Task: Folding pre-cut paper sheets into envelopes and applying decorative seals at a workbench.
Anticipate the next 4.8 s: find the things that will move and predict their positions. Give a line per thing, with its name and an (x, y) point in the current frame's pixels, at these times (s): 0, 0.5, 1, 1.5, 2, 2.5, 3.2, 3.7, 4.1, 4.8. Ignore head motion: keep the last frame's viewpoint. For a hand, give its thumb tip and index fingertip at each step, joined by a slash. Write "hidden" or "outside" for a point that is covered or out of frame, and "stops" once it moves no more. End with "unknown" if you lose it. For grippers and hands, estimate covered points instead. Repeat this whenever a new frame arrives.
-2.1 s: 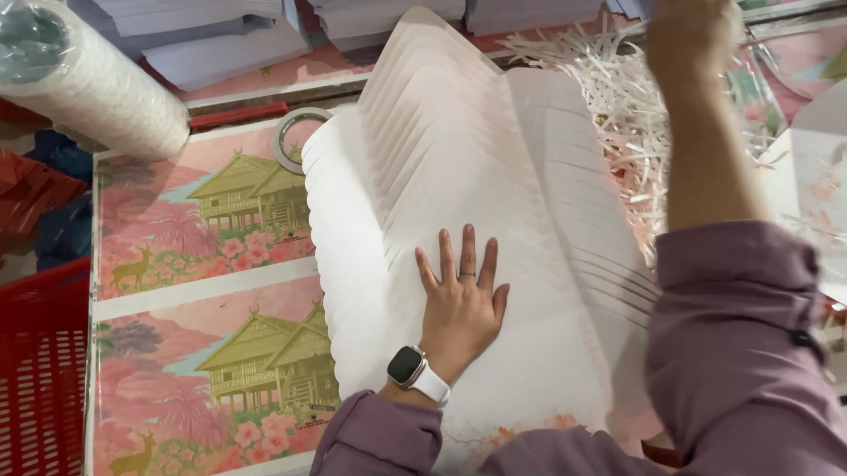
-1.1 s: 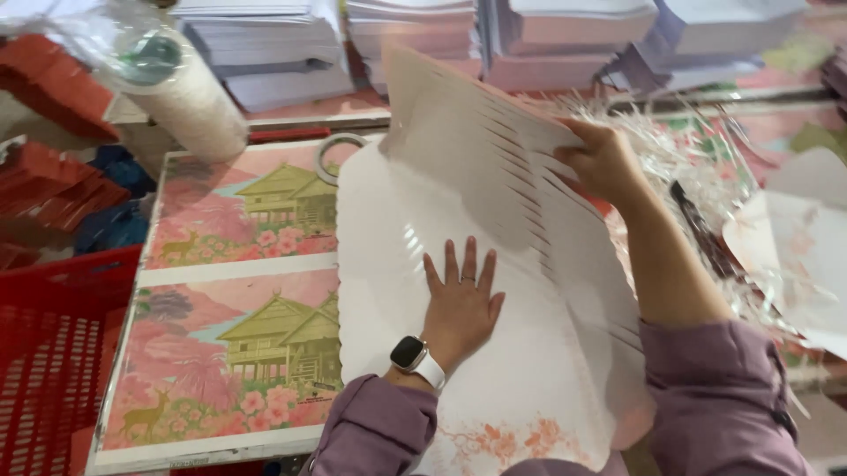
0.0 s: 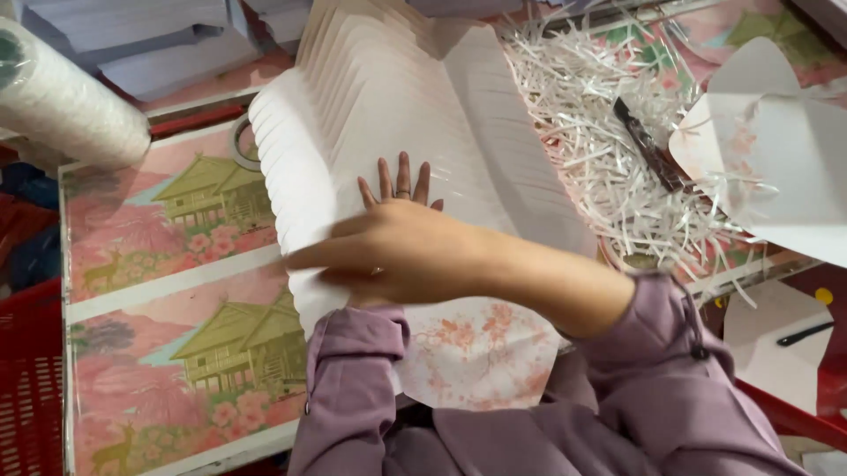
fanned stack of white envelope blanks: (410, 165) (413, 164) (397, 239) stops
red floral envelope with gold seal: (470, 311) (439, 295) (445, 314) (454, 317) (451, 316) (450, 319) (446, 312) (449, 321) (465, 342) (457, 331)
left hand: (439, 202)/(426, 166) (381, 173)/(379, 151) (403, 311)/(389, 277) (366, 318)/(370, 310) (367, 312)/(369, 315) (371, 316)/(371, 308) (372, 307)/(371, 306) (370, 310)/(372, 311) (365, 316)/(373, 316) (334, 363)/(322, 343)
right hand: (354, 234)/(321, 207) (447, 282)/(437, 256) (469, 300)/(453, 275) (523, 244)/(521, 235) (525, 244)/(524, 240) (581, 263)/(572, 236) (518, 280)/(508, 260) (520, 289)/(506, 262) (520, 295)/(502, 271) (522, 287)/(508, 271)

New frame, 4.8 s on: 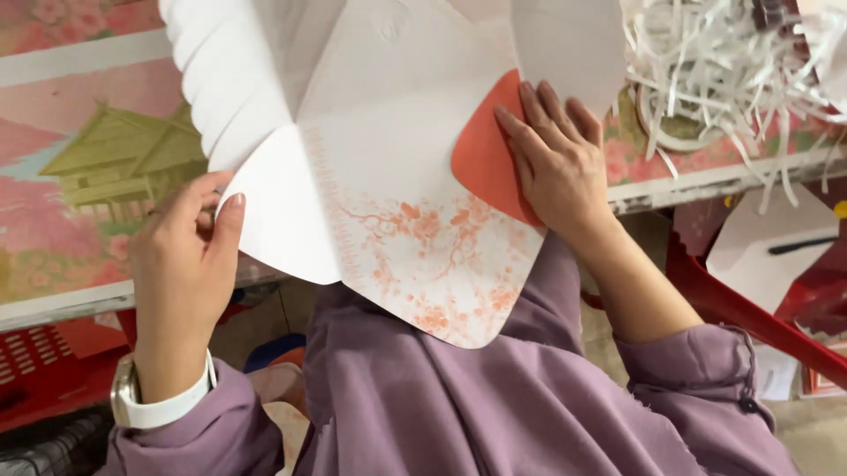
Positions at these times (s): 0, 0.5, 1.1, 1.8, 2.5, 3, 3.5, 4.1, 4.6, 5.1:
red floral envelope with gold seal: (410, 172) (436, 162) (443, 164) (445, 189) (430, 196) (396, 142) (2, 141) (14, 143) stops
red floral envelope with gold seal: hidden hidden hidden hidden (395, 60) (395, 60) (395, 60) (413, 171) (410, 160) (405, 159)
left hand: (243, 199)/(228, 170) (350, 193)/(314, 144) (338, 163)/(319, 140) (337, 166)/(357, 124) (352, 227)/(362, 182) (253, 240)/(257, 218) outside (302, 151)/(305, 133) (286, 129)/(290, 135) (293, 134)/(300, 137)
right hand: (516, 133)/(501, 108) (511, 142)/(493, 118) (512, 129)/(510, 104) (503, 127)/(474, 99) (454, 208)/(440, 175) (507, 242)/(500, 234) (419, 270)/(393, 275) (515, 77)/(512, 64) (523, 78)/(521, 79) (550, 121)/(543, 84)

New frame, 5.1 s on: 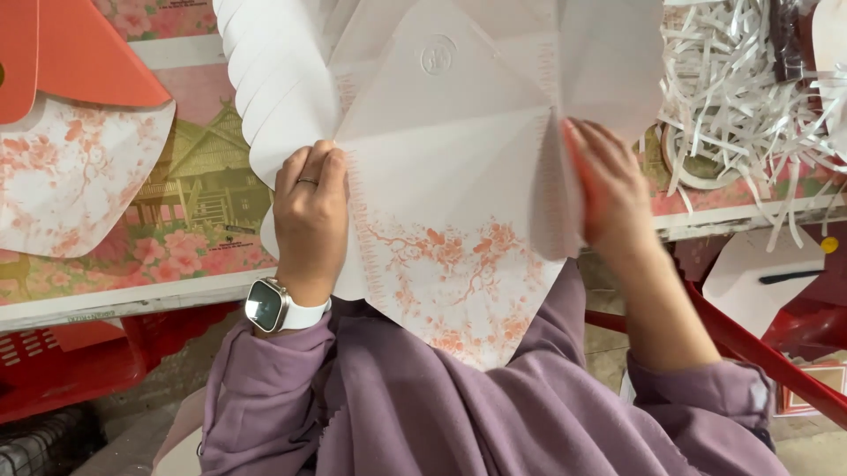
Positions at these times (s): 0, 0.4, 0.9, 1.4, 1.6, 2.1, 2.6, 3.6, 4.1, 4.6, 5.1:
red floral envelope with gold seal: (447, 192) (442, 188) (447, 188) (450, 192) (448, 189) (450, 184) (460, 214) (447, 214) outside (108, 110) (108, 110)
red floral envelope with gold seal: hidden hidden hidden hidden hidden hidden (442, 75) (442, 75) (440, 132) (450, 189) (456, 197)
left hand: (333, 156)/(340, 160) (300, 172)/(288, 169) (371, 208)/(346, 160) (360, 182)/(337, 151) (358, 183)/(334, 137) (359, 184)/(344, 118) (367, 178)/(400, 149) (363, 270)/(358, 239) outside (333, 172)/(338, 152) (342, 151)/(344, 139)
right hand: (583, 160)/(581, 126) (548, 159)/(537, 131) (547, 161)/(536, 133) (545, 146)/(542, 128) (544, 146)/(542, 134) (543, 147)/(533, 126) (535, 151)/(502, 121) (494, 250)/(507, 221) (496, 123)/(481, 95) (555, 129)/(549, 111) (573, 135)/(577, 129)

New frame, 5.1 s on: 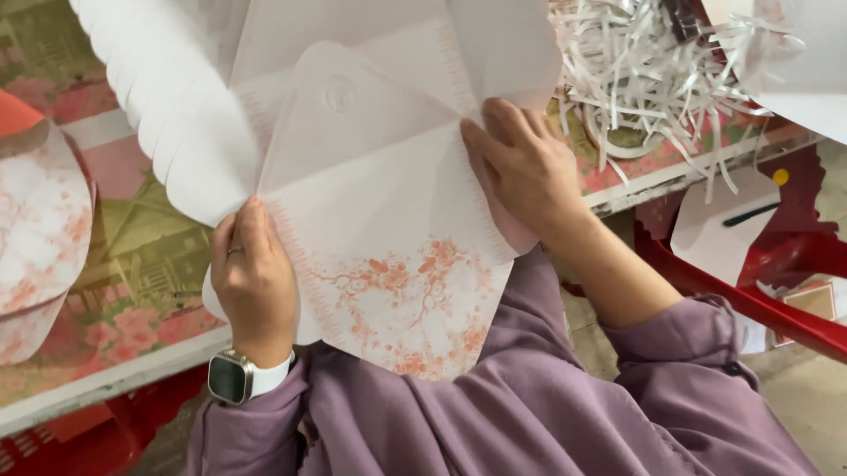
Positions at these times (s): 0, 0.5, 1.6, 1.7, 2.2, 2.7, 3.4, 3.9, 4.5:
red floral envelope with gold seal: (384, 225) (372, 226) (386, 220) (392, 242) (394, 247) (384, 241) outside outside outside
red floral envelope with gold seal: hidden hidden hidden (355, 110) (355, 110) (355, 110) (363, 147) (390, 224) (392, 225)
left hand: (258, 207)/(257, 196) (236, 237)/(227, 230) (290, 241)/(254, 184) (287, 243)/(263, 190) (304, 238)/(339, 195) (293, 320)/(277, 280) outside (262, 235)/(262, 220) (256, 222)/(256, 223)
right hand: (485, 140)/(486, 134) (467, 173)/(458, 146) (463, 172)/(442, 105) (459, 170)/(431, 114) (455, 202)/(433, 184) (451, 248)/(430, 229) (445, 287)/(421, 285) (456, 190)/(445, 166) (502, 147)/(486, 138)

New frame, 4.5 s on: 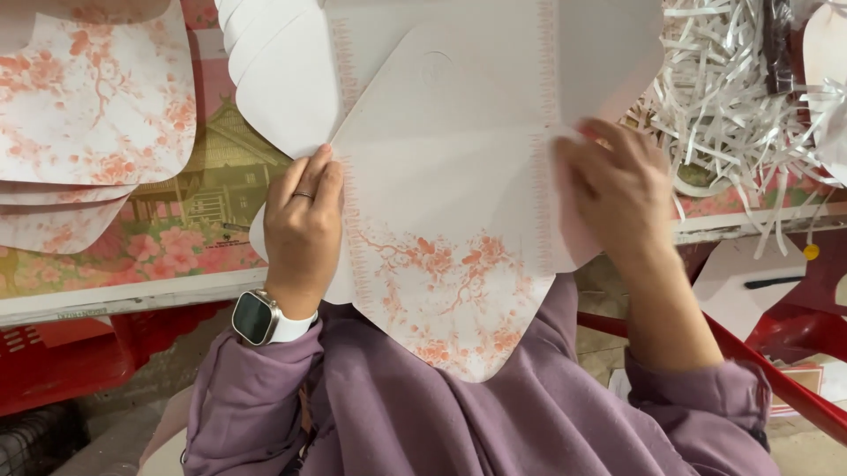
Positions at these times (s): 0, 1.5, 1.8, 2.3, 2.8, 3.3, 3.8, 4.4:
red floral envelope with gold seal: (447, 205) (452, 197) (455, 232) (450, 249) (297, 108) (96, 105) stops
red floral envelope with gold seal: hidden hidden (456, 116) (456, 116) (456, 116) (426, 192) (445, 204) (446, 206)
left hand: (335, 167)/(334, 168) (352, 186)/(341, 127) (359, 190)/(385, 150) (379, 243)/(406, 217) (157, 213)/(162, 200) (304, 188)/(257, 128) (334, 201)/(335, 148) (329, 180)/(337, 176)
right hand: (589, 152)/(577, 139) (533, 175)/(543, 99) (526, 178)/(512, 145) (486, 259)/(469, 232) (534, 229)/(522, 211) (507, 315)/(489, 308) (554, 145)/(550, 126) (624, 156)/(624, 150)

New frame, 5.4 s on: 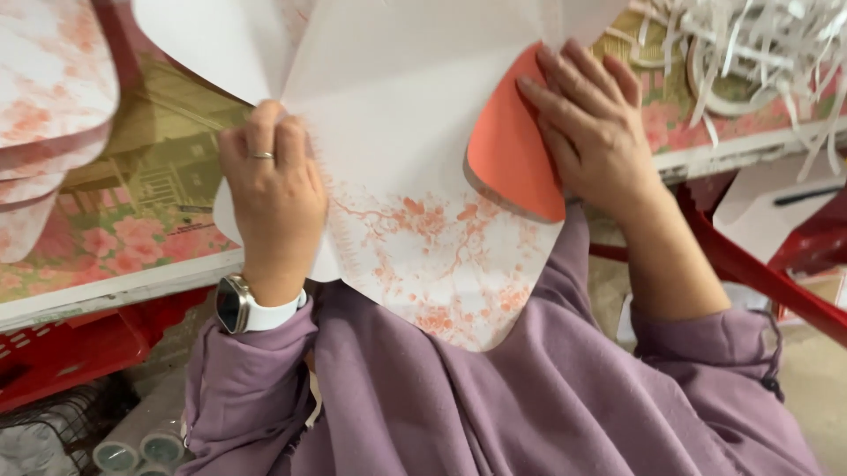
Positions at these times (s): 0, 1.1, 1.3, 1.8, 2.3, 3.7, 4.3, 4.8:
red floral envelope with gold seal: (423, 159) (431, 156) (433, 156) (439, 184) (430, 187) outside outside outside
red floral envelope with gold seal: hidden hidden hidden (312, 2) (312, 2) (343, 46) (404, 180) (396, 179)
left hand: (294, 144)/(302, 135) (336, 182)/(303, 134) (304, 156)/(286, 110) (326, 145)/(353, 99) (308, 152)/(296, 94) outside (284, 168)/(284, 156) (276, 145)/(276, 147)
right hand: (548, 112)/(524, 80) (544, 111)/(522, 98) (536, 102)/(531, 68) (524, 106)/(496, 70) (465, 205)/(435, 177) (497, 163)/(479, 158) (541, 84)/(549, 33) (557, 66)/(543, 51)

